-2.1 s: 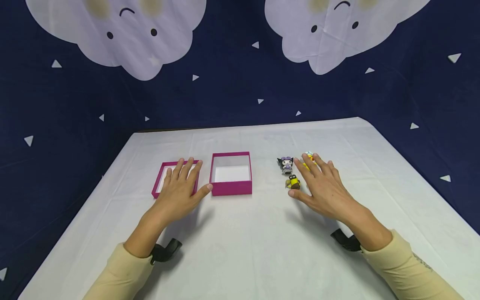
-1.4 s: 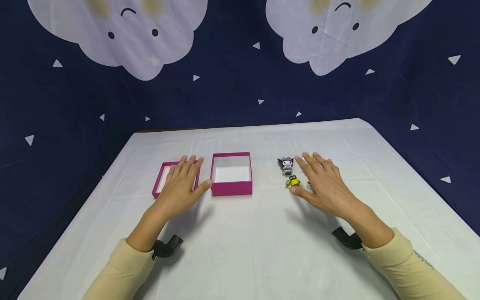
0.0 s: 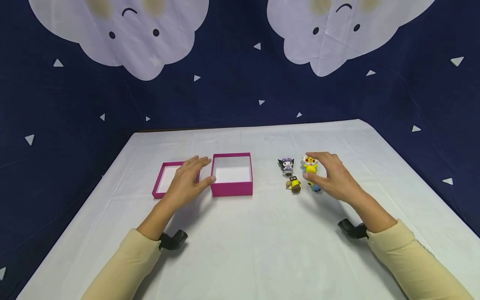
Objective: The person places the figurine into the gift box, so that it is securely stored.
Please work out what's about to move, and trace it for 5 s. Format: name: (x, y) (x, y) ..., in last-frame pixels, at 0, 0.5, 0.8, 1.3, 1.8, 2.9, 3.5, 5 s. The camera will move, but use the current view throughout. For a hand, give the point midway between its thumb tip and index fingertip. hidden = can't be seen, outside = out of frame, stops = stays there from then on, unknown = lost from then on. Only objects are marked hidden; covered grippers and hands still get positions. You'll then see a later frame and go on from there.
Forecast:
yellow Pikachu figurine with white hat: (310, 165) (310, 165) (310, 165) (310, 165) (310, 165) (310, 165) (310, 164) (305, 152)
right hand: (307, 165) (308, 162) (310, 160) (311, 156) (313, 155) (308, 156) (310, 157) (306, 146)

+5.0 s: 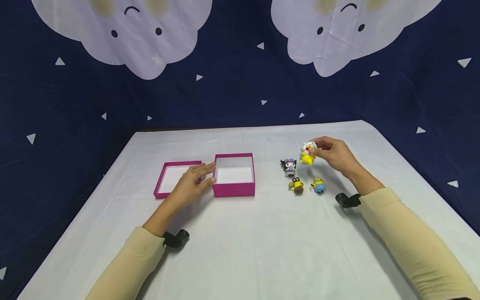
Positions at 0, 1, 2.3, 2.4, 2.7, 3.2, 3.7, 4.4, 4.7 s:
yellow Pikachu figurine with white hat: (308, 153) (245, 152) (224, 176) stops
right hand: (309, 147) (245, 147) (226, 170) (225, 172) (225, 175) (225, 173) (226, 164) (273, 149) (283, 152)

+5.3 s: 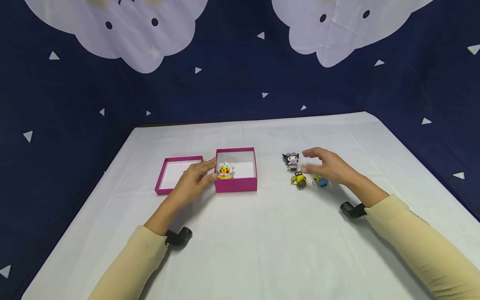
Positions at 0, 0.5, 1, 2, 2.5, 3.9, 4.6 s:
minion figurine in blue overalls: (320, 180) (320, 180) (321, 178) (319, 176) (293, 163) (242, 171) (243, 176)
right hand: (303, 161) (318, 172) (319, 172) (317, 169) (291, 156) (241, 165) (242, 175)

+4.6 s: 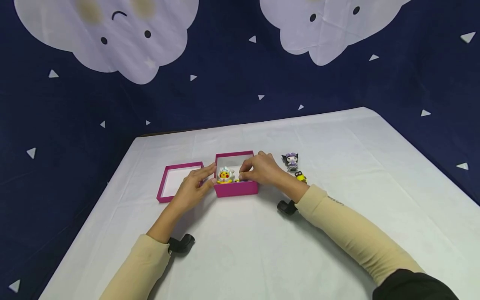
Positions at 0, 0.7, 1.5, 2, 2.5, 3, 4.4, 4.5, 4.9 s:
right hand: (240, 178) (241, 178) (242, 178) (242, 179) (242, 170) (266, 151) (289, 155) stops

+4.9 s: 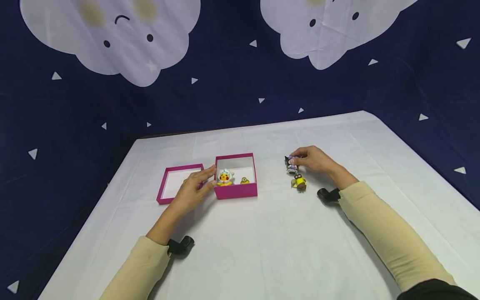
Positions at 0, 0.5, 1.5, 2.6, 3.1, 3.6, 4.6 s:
black and purple Kuromi figurine: (292, 164) (291, 165) (293, 165) (248, 152) (242, 161) (242, 166) (243, 169)
right hand: (291, 159) (291, 158) (294, 157) (247, 143) (241, 153) (241, 158) (241, 163)

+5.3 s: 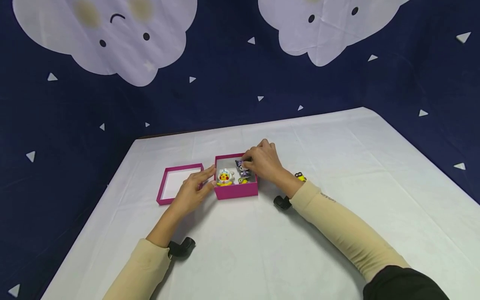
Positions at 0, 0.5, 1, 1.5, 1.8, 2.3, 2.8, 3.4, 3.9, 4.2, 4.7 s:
yellow and brown minion figurine: (301, 178) (301, 178) (301, 178) (301, 178) (301, 178) (301, 178) (299, 183) (299, 183) (296, 179) (281, 168) (246, 157)
right hand: (242, 162) (242, 165) (242, 164) (253, 152) (274, 153) (291, 167) (295, 175) (298, 175) (294, 172) (281, 160) (247, 148)

